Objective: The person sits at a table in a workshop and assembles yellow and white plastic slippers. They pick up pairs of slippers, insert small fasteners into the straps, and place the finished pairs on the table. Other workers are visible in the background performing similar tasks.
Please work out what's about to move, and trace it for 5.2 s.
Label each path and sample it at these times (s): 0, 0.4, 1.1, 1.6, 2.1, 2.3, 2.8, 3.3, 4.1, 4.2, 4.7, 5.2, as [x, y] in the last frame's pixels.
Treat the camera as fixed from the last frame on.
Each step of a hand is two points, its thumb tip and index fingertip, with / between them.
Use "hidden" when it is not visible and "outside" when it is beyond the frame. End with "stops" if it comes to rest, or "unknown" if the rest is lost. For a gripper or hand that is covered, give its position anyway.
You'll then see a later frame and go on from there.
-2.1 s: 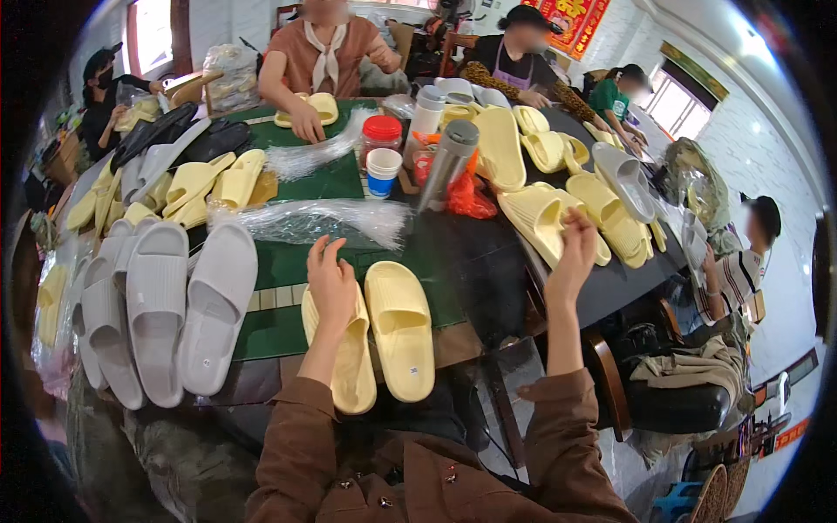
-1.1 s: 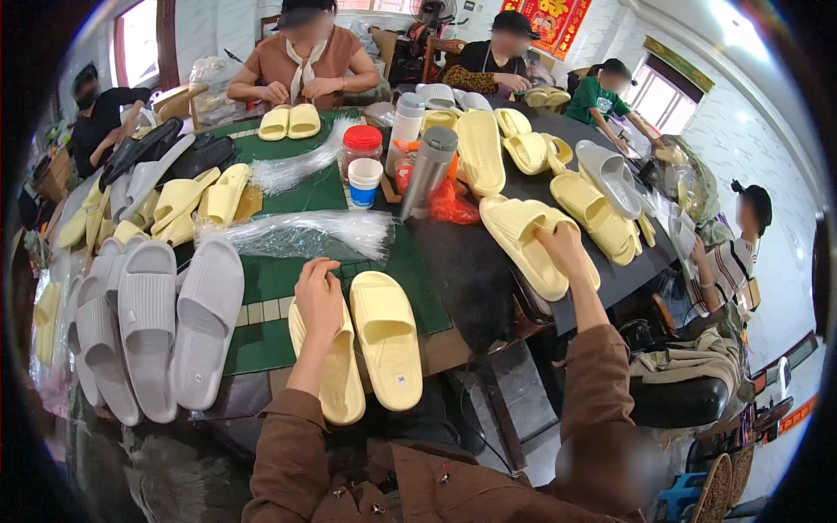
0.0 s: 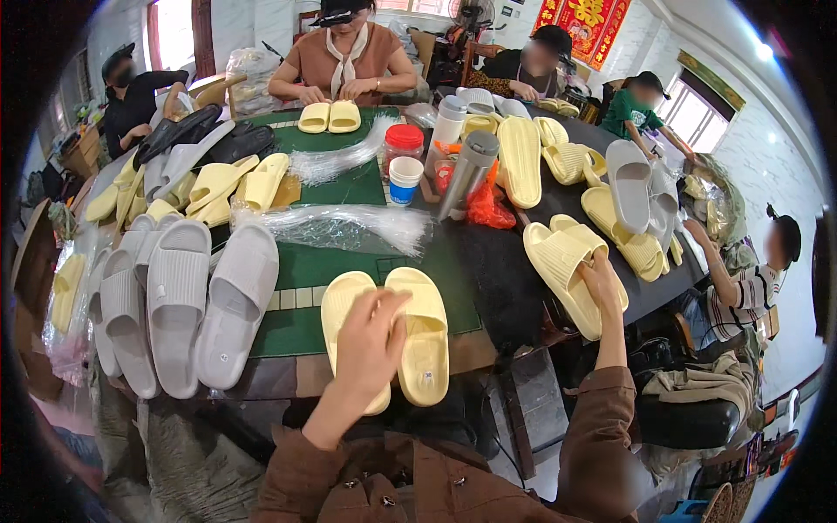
pair of yellow slippers: [390, 336] [386, 333] [387, 328] [341, 328] [159, 255] [110, 245] [130, 281] stops
pair of yellow slippers: [573, 271] [575, 272] [575, 275] [489, 289] [396, 305] [394, 305] [388, 310] [361, 315] [377, 335] stops
left hand: [399, 318]/[405, 296] [409, 366]/[403, 330] [409, 361]/[397, 330] [372, 372]/[344, 339] [172, 293]/[156, 275] [109, 256]/[100, 242] [119, 284]/[109, 268] [342, 303]/[339, 274] [390, 325]/[390, 291] stops
right hand: [577, 261]/[587, 249] [581, 262]/[586, 250] [595, 268]/[595, 255] [497, 284]/[496, 267] [398, 290]/[408, 288] [395, 290]/[406, 288] [390, 291]/[403, 295] [401, 330]/[393, 295] [536, 142]/[516, 118] [486, 176]/[472, 161] [426, 261]/[433, 240] [442, 248]/[445, 238]

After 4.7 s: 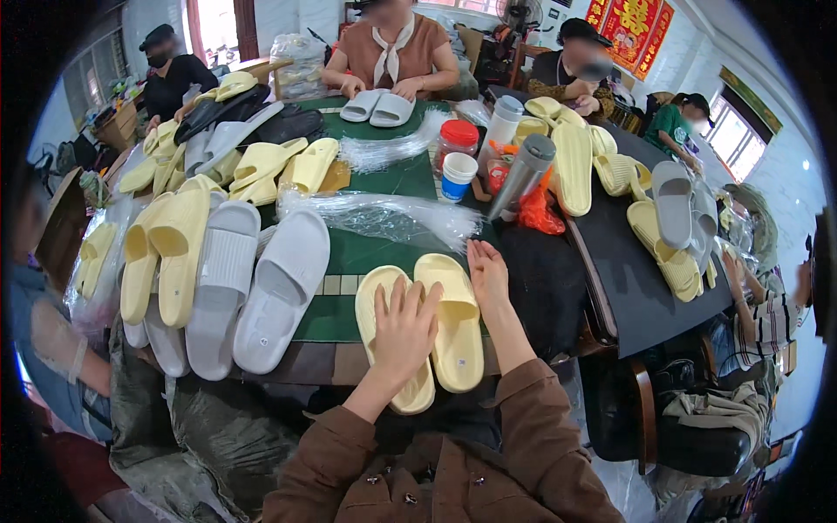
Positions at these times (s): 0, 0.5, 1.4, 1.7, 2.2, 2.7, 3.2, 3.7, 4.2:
thin clear plastic fastener: hidden hidden hidden [465, 231] [468, 241] [451, 245] [444, 258] [437, 268] [433, 295]
right hand: [472, 260]/[480, 240] [491, 248]/[494, 239] [467, 237]/[458, 235] [468, 233]/[462, 229] [470, 236]/[469, 242] [479, 239]/[473, 244] [457, 260]/[446, 260] [448, 270]/[436, 270] [459, 279]/[451, 278]

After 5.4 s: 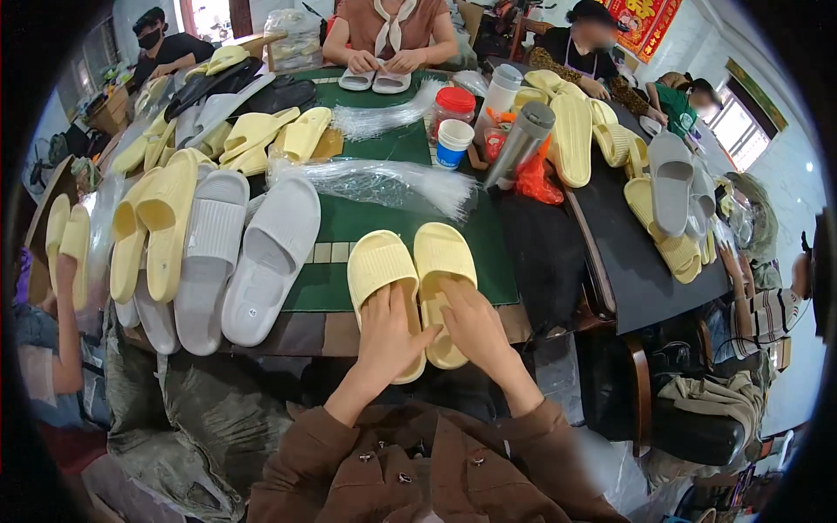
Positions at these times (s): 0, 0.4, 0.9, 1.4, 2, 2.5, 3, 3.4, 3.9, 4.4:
thin clear plastic fastener: hidden hidden hidden hidden [435, 216] [417, 212] [412, 205] [408, 197] [410, 215] [408, 218]
left hand: [433, 330]/[394, 279] [432, 327]/[400, 278] [427, 295]/[404, 282] [427, 277]/[404, 270] [434, 287]/[412, 281] [436, 290]/[413, 281] [434, 308]/[414, 290] [410, 215]/[408, 199] [411, 224]/[405, 220] [407, 223]/[403, 220]
right hand: [445, 309]/[445, 289] [432, 281]/[434, 272] [434, 283]/[436, 279] [432, 298]/[427, 274] [434, 224]/[437, 213] [419, 224]/[416, 217] [423, 207]/[415, 208] [416, 212]/[410, 208] [418, 218]/[418, 213] [418, 222]/[414, 215]

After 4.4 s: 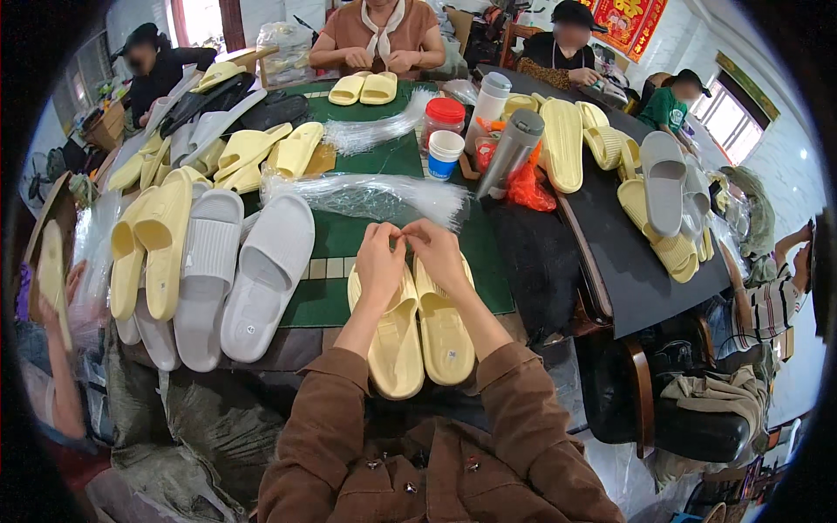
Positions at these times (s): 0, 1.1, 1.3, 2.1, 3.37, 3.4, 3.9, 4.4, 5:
left hand: [400, 236]/[395, 234] [399, 238]/[395, 237] [399, 238]/[395, 237] [401, 238]/[399, 237] [402, 240]/[401, 238] [402, 240]/[400, 238] [403, 237]/[400, 235] [397, 238]/[398, 230] [361, 214]/[371, 210]
right hand: [410, 235]/[407, 229] [409, 238]/[407, 232] [408, 237]/[406, 231] [412, 235]/[409, 229] [416, 228]/[414, 228] [416, 228]/[415, 228] [411, 232]/[412, 227] [434, 213]/[425, 217] [476, 209]/[467, 209]

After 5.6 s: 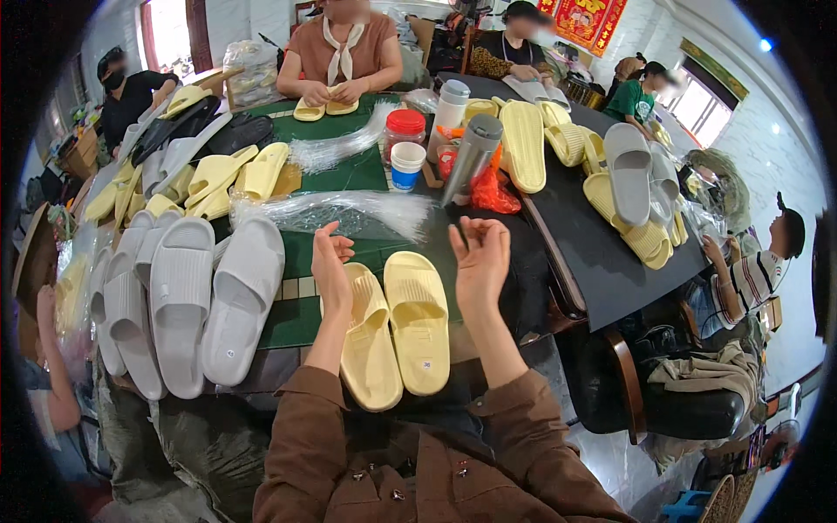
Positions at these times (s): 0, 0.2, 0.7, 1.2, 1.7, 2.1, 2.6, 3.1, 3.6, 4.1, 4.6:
pair of gray slippers: [637, 175] [637, 175] [637, 175] [641, 178] [670, 167] [696, 172] [653, 196] [582, 224] [575, 243] [579, 237] [558, 238]
left hand: [319, 229]/[340, 224] [326, 229]/[346, 227] [355, 236]/[361, 235] [357, 240]/[363, 237] stops
right hand: [499, 225]/[488, 224] [558, 226]/[547, 223] [625, 241]/[617, 239] [635, 212]/[629, 217] [674, 222]/[667, 229] [706, 249]/[694, 253] [671, 259]/[658, 255] [612, 280]/[612, 275] [617, 297]/[614, 282] [606, 289]/[612, 274] [707, 312]/[706, 295]

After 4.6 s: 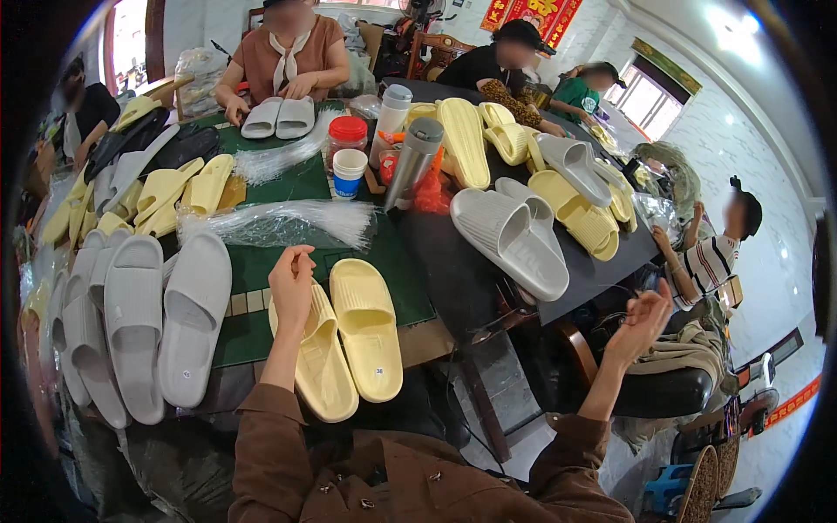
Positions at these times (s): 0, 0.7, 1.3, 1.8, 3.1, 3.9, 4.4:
thin clear plastic fastener: hidden [452, 250] [299, 245] [331, 255] [318, 262] [327, 250] [337, 248]
left hand: [303, 254]/[311, 250] [304, 254]/[311, 250] [313, 254]/[315, 247] [332, 265]/[342, 256] [309, 259]/[310, 262] [311, 258]/[313, 260] [317, 262]/[316, 262]
right hand: [661, 296]/[658, 279] [482, 263]/[475, 244] [309, 249]/[303, 230] [337, 235]/[333, 218] [325, 257]/[324, 260] [339, 246]/[341, 238] [343, 248]/[343, 243]

